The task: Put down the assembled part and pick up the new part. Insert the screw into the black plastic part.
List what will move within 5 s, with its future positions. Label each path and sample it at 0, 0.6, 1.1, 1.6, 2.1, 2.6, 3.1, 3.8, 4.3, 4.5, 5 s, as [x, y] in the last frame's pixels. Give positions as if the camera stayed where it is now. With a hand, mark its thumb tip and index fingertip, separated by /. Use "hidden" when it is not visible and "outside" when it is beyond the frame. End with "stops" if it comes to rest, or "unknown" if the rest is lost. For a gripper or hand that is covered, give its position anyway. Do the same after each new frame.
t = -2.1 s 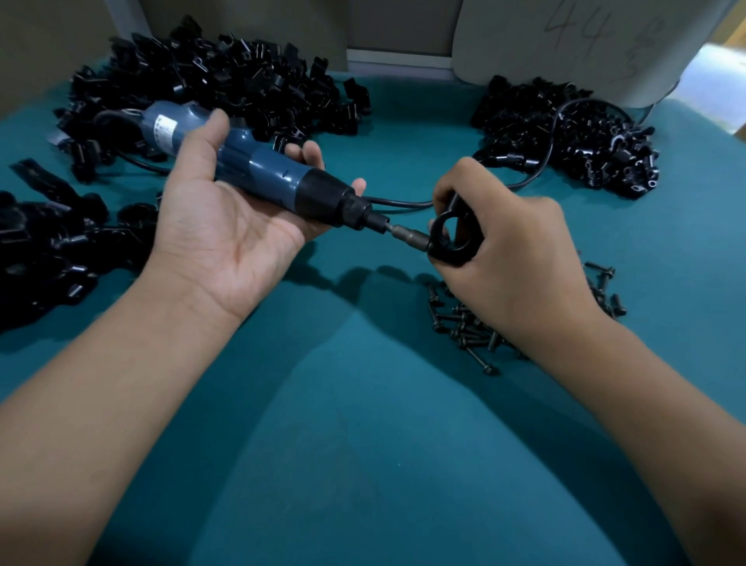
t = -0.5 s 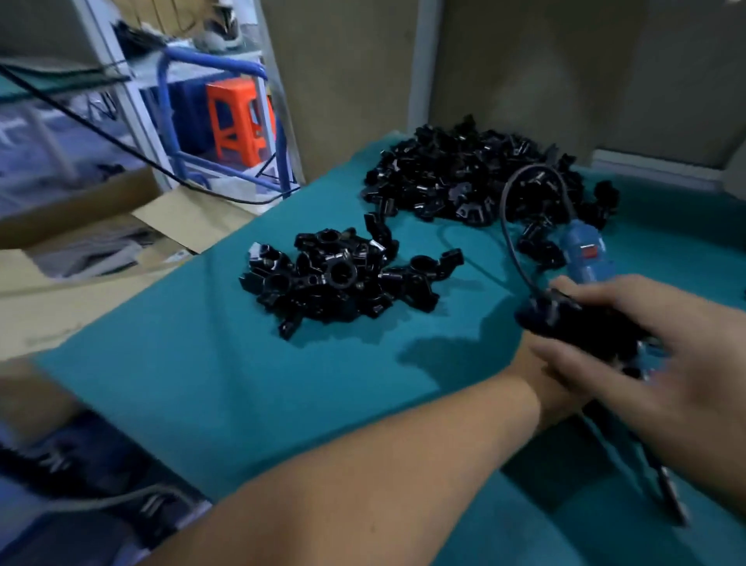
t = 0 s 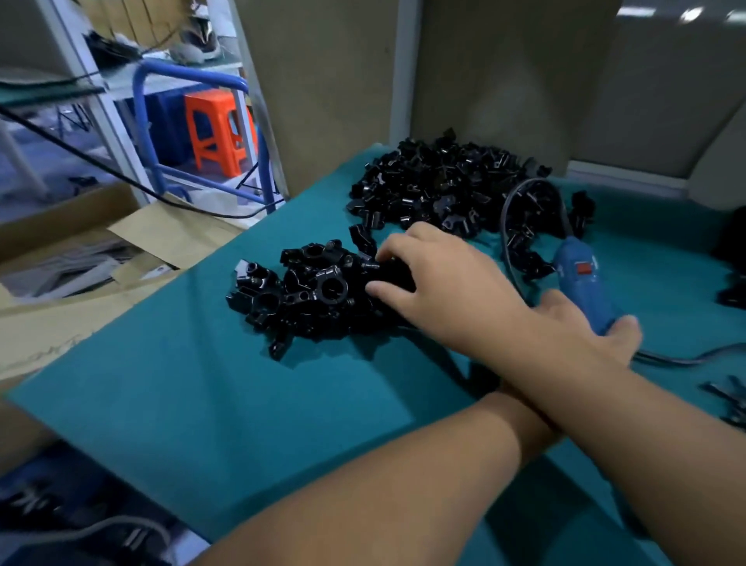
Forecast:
blue electric screwdriver: hidden [622, 323] [644, 369] stops
black plastic clamp body: hidden hidden hidden [507, 252] [613, 269] [654, 304] [640, 314] [647, 304] [637, 268] [626, 269] [645, 315]
small black clamp cap: hidden hidden hidden hidden [738, 298] [707, 270] [673, 308] [676, 303] [658, 269] [650, 264] [689, 315]
right hand: [369, 282]/[381, 257] outside outside outside outside [700, 285]/[720, 272] [679, 336]/[691, 308] [700, 360]/[698, 339] [710, 385]/[707, 360] [710, 378]/[718, 382] outside

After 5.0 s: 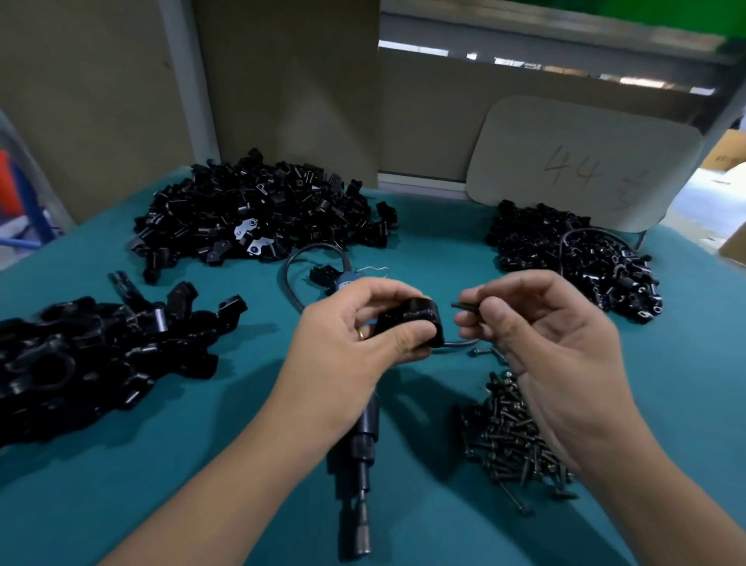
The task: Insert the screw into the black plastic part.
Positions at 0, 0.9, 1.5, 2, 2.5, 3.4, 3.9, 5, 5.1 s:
blue electric screwdriver: [367, 414] [367, 414] [367, 414] [367, 414] [367, 414] [367, 414] [367, 414] [350, 382] [354, 352]
black plastic clamp body: [394, 322] [396, 335] [406, 337] [403, 315] [389, 317] [414, 339] [431, 331] [461, 333] [460, 341]
small black clamp cap: [424, 315] [426, 327] [432, 333] [424, 311] [416, 297] [439, 319] [445, 300] [467, 295] [461, 303]
dark metal screw: [466, 307] [445, 324] [441, 322] [424, 294] [397, 271] [416, 292] [422, 283] [455, 289] [448, 299]
dark metal screw: hidden hidden hidden hidden hidden [461, 310] [467, 293] [479, 281] [468, 287]
left hand: [428, 329]/[422, 304] [434, 342]/[425, 312] [434, 345]/[433, 320] [415, 321]/[410, 303] [392, 289]/[414, 296] [415, 317]/[426, 319] [427, 310]/[432, 304] [381, 341]/[346, 350] [369, 310]/[363, 324]
right hand: [492, 307]/[487, 298] [458, 323]/[475, 298] [452, 325]/[472, 311] [491, 336]/[488, 329] [483, 324]/[483, 306] [486, 309]/[468, 276] [441, 336]/[432, 307] [487, 304]/[447, 298] [485, 307]/[441, 306]

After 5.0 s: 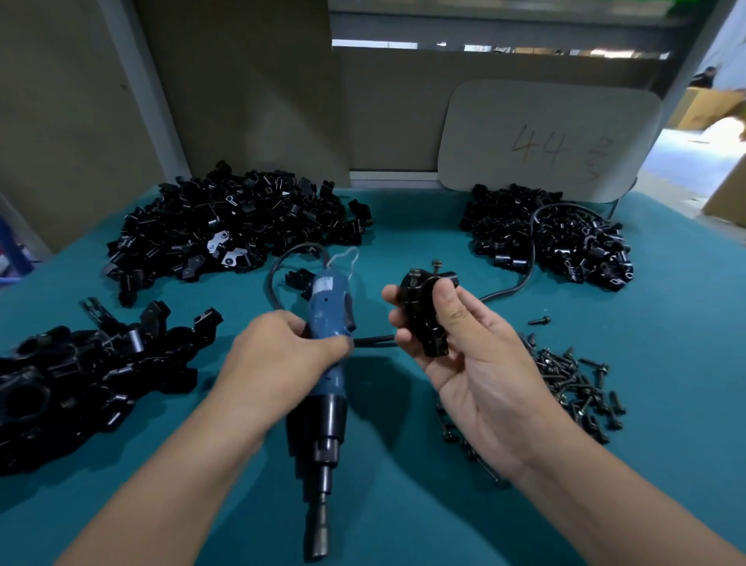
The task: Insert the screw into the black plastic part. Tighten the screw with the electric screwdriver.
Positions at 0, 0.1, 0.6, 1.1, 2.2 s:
blue electric screwdriver: [328, 379] [325, 350] [206, 271] [216, 274] [220, 283]
black plastic clamp body: [424, 320] [425, 327] [424, 349] [399, 365] [400, 360]
small black clamp cap: [425, 282] [422, 291] [410, 315] [380, 354] [393, 349]
dark metal screw: [414, 278] [409, 288] [390, 328] [367, 375] hidden
dark metal screw: [436, 267] [427, 275] [408, 304] [387, 337] [390, 341]
left hand: [353, 337]/[321, 349] [336, 308]/[333, 321] [180, 220]/[200, 230] [177, 222]/[214, 234] [207, 235]/[218, 245]
right hand: [444, 288]/[409, 287] [443, 292]/[406, 295] [427, 297]/[396, 323] [386, 348]/[387, 341] [378, 358]/[400, 329]

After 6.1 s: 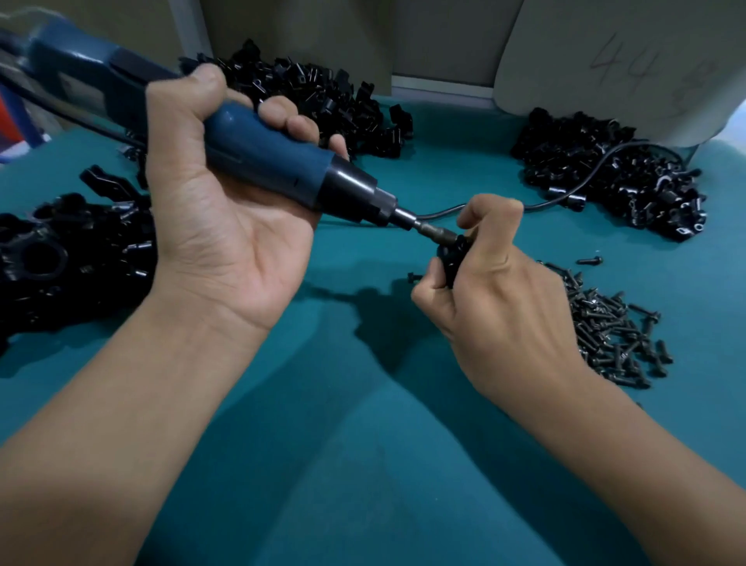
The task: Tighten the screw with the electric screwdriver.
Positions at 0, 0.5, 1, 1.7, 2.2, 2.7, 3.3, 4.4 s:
blue electric screwdriver: hidden hidden [258, 199] [378, 280] [378, 285] [393, 282] [377, 279] [379, 280]
black plastic clamp body: [455, 264] [487, 258] [494, 251] [477, 254] [485, 231] [440, 236] [421, 230] [422, 235]
small black clamp cap: [450, 250] [467, 231] [468, 238] [473, 219] [477, 200] [456, 203] [450, 201] [460, 219]
dark metal screw: hidden [458, 291] [458, 291] [458, 291] [458, 291] [458, 291] [458, 291] [497, 183]
right hand: [432, 260]/[465, 223] [484, 213]/[488, 215] [448, 271]/[475, 238] [469, 254]/[451, 208] [495, 206]/[471, 205] [464, 213]/[439, 213] [467, 209]/[444, 209] [515, 187]/[506, 180]

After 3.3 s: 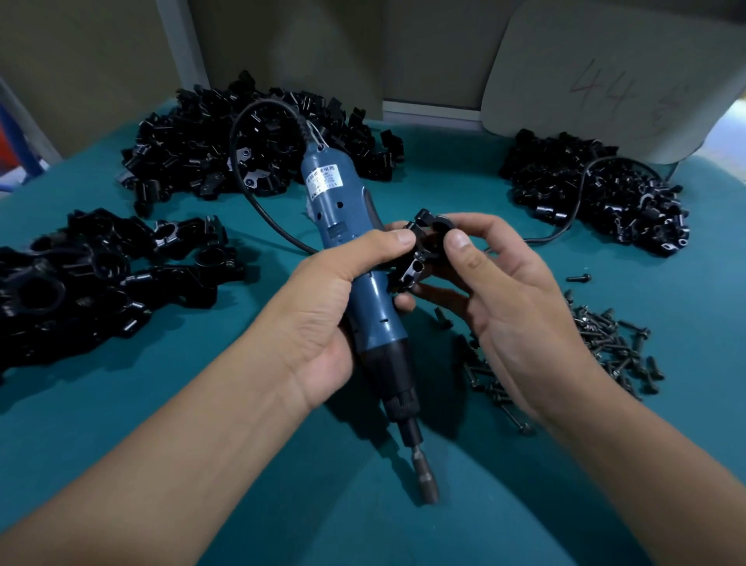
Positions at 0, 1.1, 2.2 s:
blue electric screwdriver: [371, 306] [373, 306] [388, 324]
black plastic clamp body: [413, 257] [413, 262] [435, 278]
small black clamp cap: [439, 229] [450, 247] [471, 254]
dark metal screw: [442, 317] [483, 212] [474, 234]
left hand: [421, 245]/[416, 234] [418, 251]/[404, 248] [438, 265]/[430, 258]
right hand: [456, 236]/[435, 235] [502, 214]/[493, 208] [498, 218]/[463, 168]

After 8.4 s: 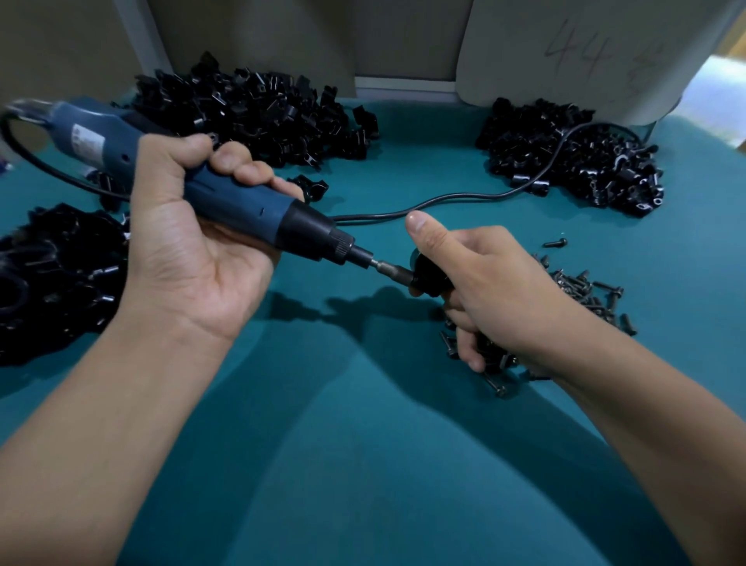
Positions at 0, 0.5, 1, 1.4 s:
black plastic clamp body: [434, 275] [434, 276] [437, 273] [500, 217]
small black clamp cap: [418, 268] [419, 269] [424, 267] [463, 231]
right hand: [399, 221]/[445, 291] [408, 218]/[431, 292] [414, 213]/[444, 276] [469, 179]/[479, 239]

